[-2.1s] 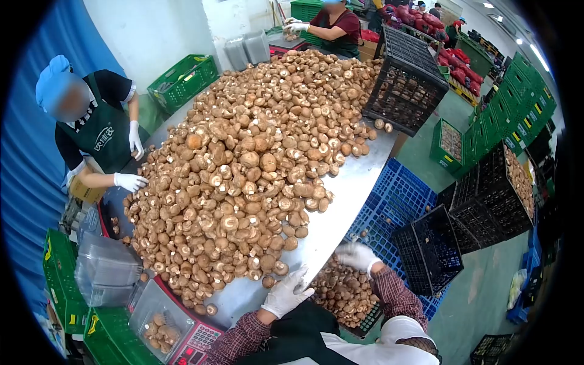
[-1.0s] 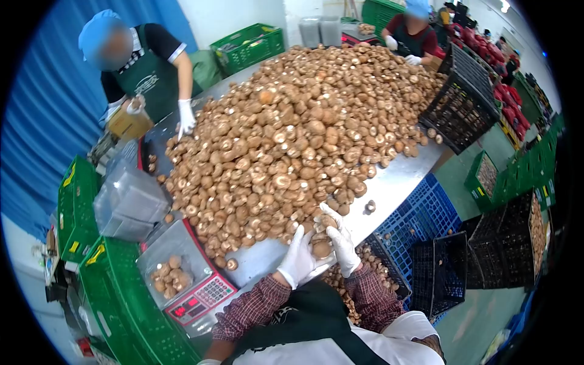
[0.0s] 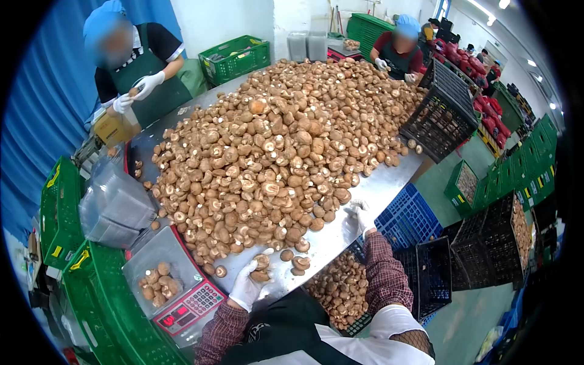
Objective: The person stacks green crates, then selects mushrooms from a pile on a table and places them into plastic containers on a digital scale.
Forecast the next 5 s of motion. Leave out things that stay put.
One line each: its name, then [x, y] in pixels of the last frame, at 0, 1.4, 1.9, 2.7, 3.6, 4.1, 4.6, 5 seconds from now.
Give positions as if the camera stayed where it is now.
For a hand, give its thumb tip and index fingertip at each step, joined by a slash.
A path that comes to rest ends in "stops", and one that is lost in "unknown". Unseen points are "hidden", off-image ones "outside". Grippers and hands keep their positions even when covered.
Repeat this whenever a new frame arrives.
handful of brown mushrooms: [261, 269] [152, 306] [144, 297] hidden hidden hidden hidden hidden
left hand: [254, 262]/[268, 252] [137, 306]/[147, 292] [146, 293]/[131, 281] [138, 308]/[124, 297] [115, 311]/[119, 303] [122, 296]/[120, 286] [121, 298]/[115, 288] [131, 312]/[125, 304]
right hand: [351, 206]/[350, 201] [223, 262]/[225, 265] [272, 269]/[270, 267] [165, 297]/[144, 284] [150, 305]/[135, 291] [297, 306]/[297, 303] [227, 273]/[219, 260] [155, 245]/[150, 221]

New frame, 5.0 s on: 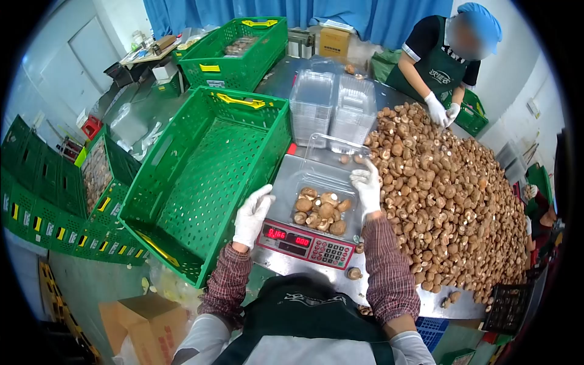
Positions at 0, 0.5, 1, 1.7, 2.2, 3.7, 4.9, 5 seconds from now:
clear plastic clamshell container: [322, 208] [324, 210] [213, 161] [223, 132] stops
clear plastic clamshell container: hidden hidden hidden hidden [338, 101] [317, 208] [326, 205] [329, 203]
left hand: [268, 201]/[268, 188] [291, 221]/[290, 218] [211, 178]/[230, 160] [225, 139]/[224, 137] [287, 132]/[290, 112] [300, 212]/[298, 178] [330, 222]/[328, 196] [333, 225]/[333, 198]
right hand: [352, 181]/[365, 161] [348, 236]/[350, 226] [258, 199]/[254, 188] [361, 120]/[362, 117] [355, 128]/[356, 126] [341, 163]/[336, 159] [425, 174]/[418, 154] [426, 177]/[426, 154]

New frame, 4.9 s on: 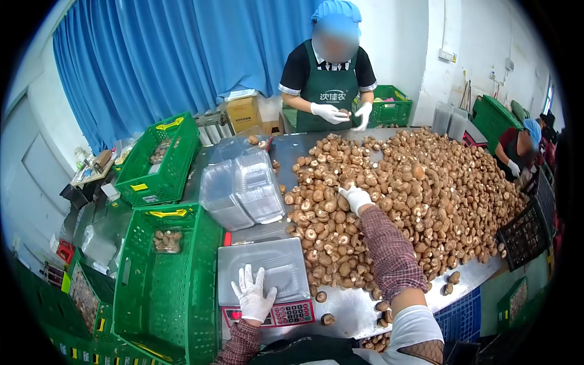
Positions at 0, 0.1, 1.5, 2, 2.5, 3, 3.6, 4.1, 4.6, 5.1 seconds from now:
brown shiitake mushroom: hidden hidden hidden hidden [323, 297] [320, 304] [314, 312] [269, 281] [271, 294] [271, 294]
round brown shiitake mushroom: hidden hidden hidden hidden hidden [341, 280] [347, 287] [273, 274] [289, 269] [289, 269]
left hand: [272, 291]/[261, 271] [274, 294]/[263, 273] [352, 316]/[357, 286] [360, 356]/[378, 336] [333, 323]/[340, 311] [314, 303]/[331, 287] [315, 294]/[334, 290] [276, 275]/[271, 262] [320, 289]/[332, 288] [322, 293]/[337, 295]
right hand: [355, 201]/[340, 188] [355, 205]/[344, 185] [397, 306]/[384, 290] [392, 364]/[408, 344] [347, 276]/[337, 262] [344, 289]/[338, 279] [360, 283]/[347, 276] [334, 300]/[337, 283] [331, 307]/[341, 274] [341, 312]/[343, 287]

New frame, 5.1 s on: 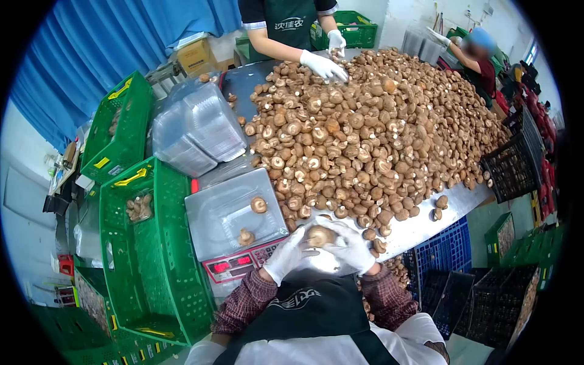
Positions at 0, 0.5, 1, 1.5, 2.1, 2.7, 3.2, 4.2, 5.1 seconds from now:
bunch of shiitake mushrooms: hidden hidden hidden [382, 244] [391, 239] [351, 260] [368, 261] [375, 251] [361, 248]
left hand: [298, 228]/[316, 228] [329, 234]/[332, 215] [328, 246]/[321, 232] [343, 249]/[346, 230] [363, 259]/[365, 241] [351, 252]/[365, 246] [376, 241]/[379, 246] [374, 243]/[380, 235] [354, 233]/[364, 240]
right hand: [324, 248]/[319, 218] [355, 246]/[352, 236] [324, 218]/[327, 199] [404, 274]/[405, 261] [396, 244]/[394, 239] [384, 239]/[395, 225] [392, 252]/[404, 228] [395, 254]/[391, 246] [400, 212]/[412, 193]

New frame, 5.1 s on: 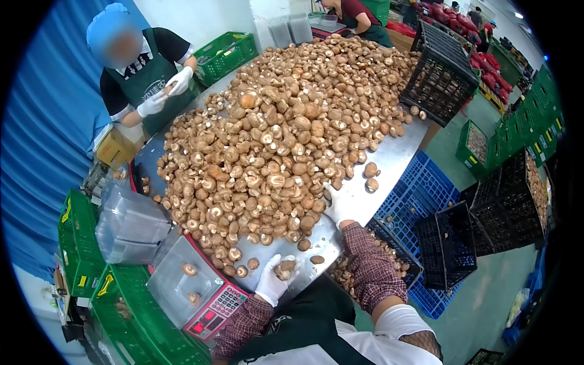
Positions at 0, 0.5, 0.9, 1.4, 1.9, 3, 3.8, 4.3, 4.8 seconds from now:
bunch of shiitake mushrooms: [285, 269] [290, 275] [284, 288] [237, 291] [186, 307] hidden [182, 289] stops
large brown shiitake mushroom: hidden hidden hidden hidden hidden hidden [352, 213] [297, 240] [259, 239]
left hand: [276, 257]/[291, 258] [285, 263]/[295, 262] [286, 281]/[294, 268] [216, 274]/[236, 258] [165, 304]/[176, 282] [195, 283]/[176, 263] [338, 230]/[326, 199] [309, 241]/[303, 234] [240, 238]/[256, 225]
right hand: [325, 207]/[327, 184] [330, 205]/[335, 194] [342, 192]/[333, 195] [230, 290]/[217, 273] [202, 281]/[183, 264] [365, 215]/[381, 189] [363, 197]/[343, 202] [359, 258]/[361, 235] [292, 196]/[282, 183]

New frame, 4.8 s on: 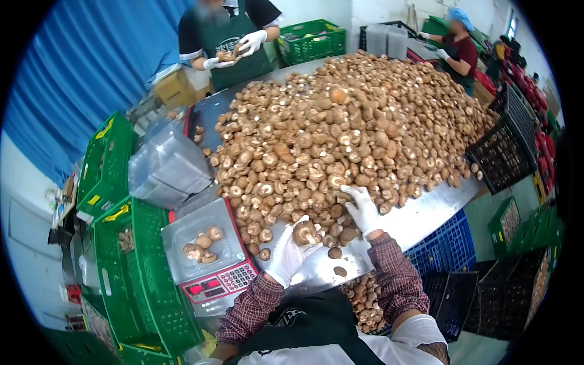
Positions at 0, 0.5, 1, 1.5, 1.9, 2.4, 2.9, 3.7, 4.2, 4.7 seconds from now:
large brown shiitake mushroom: [305, 234] [294, 243] [307, 257] [319, 269] [277, 277] [202, 254] hidden hidden hidden hidden
left hand: [288, 225]/[306, 219] [293, 246]/[294, 227] [363, 312]/[378, 284] [311, 268]/[334, 256] [265, 253]/[287, 253] [178, 241]/[190, 227] [189, 244]/[203, 232] [207, 246]/[196, 231] [219, 258]/[206, 235] [269, 269]/[271, 255]
right hand: [348, 204]/[345, 188] [322, 241]/[313, 231] [419, 274]/[401, 261] [363, 262]/[365, 246] [278, 255]/[273, 244] [260, 268]/[259, 245] [219, 262]/[217, 248] [363, 282]/[359, 285] [326, 201]/[330, 172] [316, 181]/[315, 161]

